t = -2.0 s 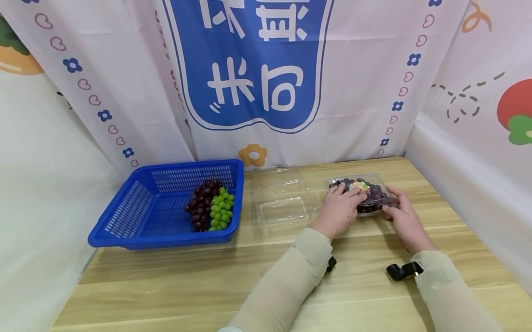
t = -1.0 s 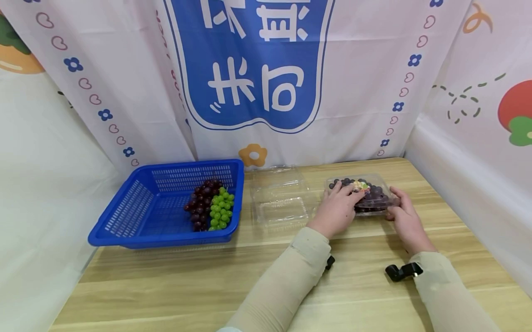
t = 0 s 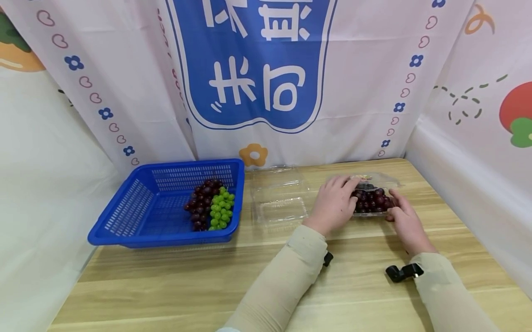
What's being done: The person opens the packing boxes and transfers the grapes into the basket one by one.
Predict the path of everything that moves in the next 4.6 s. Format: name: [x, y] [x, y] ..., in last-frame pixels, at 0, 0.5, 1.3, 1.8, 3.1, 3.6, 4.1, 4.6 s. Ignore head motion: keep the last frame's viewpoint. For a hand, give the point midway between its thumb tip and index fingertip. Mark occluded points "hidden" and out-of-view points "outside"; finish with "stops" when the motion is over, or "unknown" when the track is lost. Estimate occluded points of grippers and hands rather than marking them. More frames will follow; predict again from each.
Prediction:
bunch of red grapes: [371, 202] [371, 202] [371, 202] [371, 202] [382, 205] [381, 206] [380, 206] [376, 202]
left hand: [351, 186] [339, 172] [341, 176] [369, 200] [369, 202] [366, 205] stops

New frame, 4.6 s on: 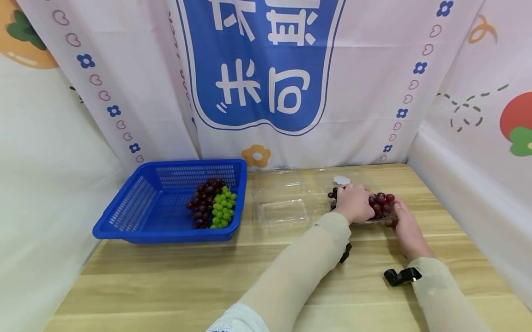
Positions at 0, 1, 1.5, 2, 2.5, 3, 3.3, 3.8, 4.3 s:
bunch of red grapes: [377, 205] [352, 190] [345, 178] [300, 152] [243, 140] [196, 141] [181, 147] [183, 164] [184, 182]
left hand: [365, 204] [352, 182] [335, 160] [290, 126] [235, 111] [191, 114] [181, 127] [181, 156] [180, 177]

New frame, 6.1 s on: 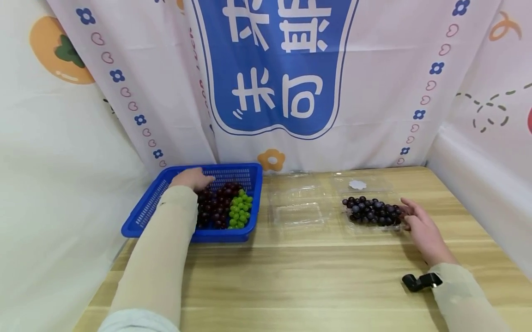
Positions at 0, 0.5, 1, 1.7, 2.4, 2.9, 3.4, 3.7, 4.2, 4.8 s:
bunch of black grapes: [372, 211] [372, 211] [372, 211] [372, 211] [372, 211] [386, 212] stops
left hand: [203, 176] [274, 148] [322, 160] [364, 190] [377, 202] [376, 212] [375, 212] [375, 211] [374, 211] [371, 214]

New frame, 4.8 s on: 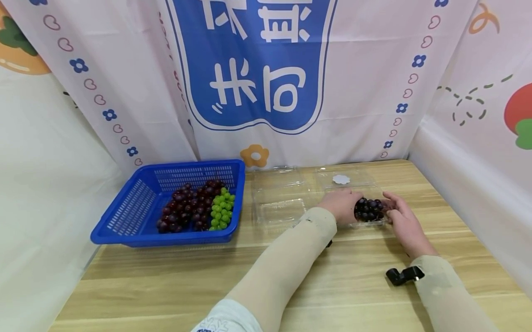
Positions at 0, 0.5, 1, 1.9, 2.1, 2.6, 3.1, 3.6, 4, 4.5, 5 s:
bunch of black grapes: [367, 209] [367, 209] [366, 209] [367, 208] [367, 206] [368, 201] [370, 186] [356, 175] [335, 166] [295, 154] [232, 153]
left hand: [355, 210] [357, 210] [355, 210] [354, 210] [357, 205] [359, 197] [359, 185] [344, 174] [324, 165] [284, 153] [221, 152]

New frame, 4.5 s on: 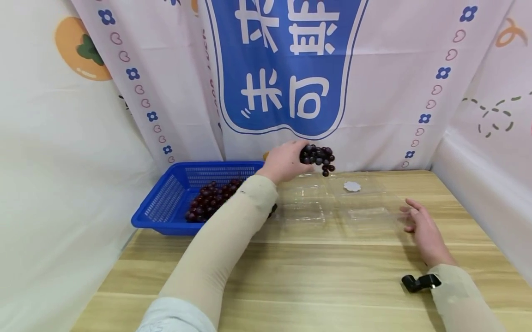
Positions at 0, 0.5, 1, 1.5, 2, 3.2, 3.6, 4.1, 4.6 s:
bunch of black grapes: [316, 156] [257, 153] [212, 155] [190, 159] [189, 165] [189, 186] [190, 187] stops
left hand: [305, 156] [247, 152] [202, 155] [181, 159] [178, 165] [182, 190] [184, 191] [183, 188] [188, 172]

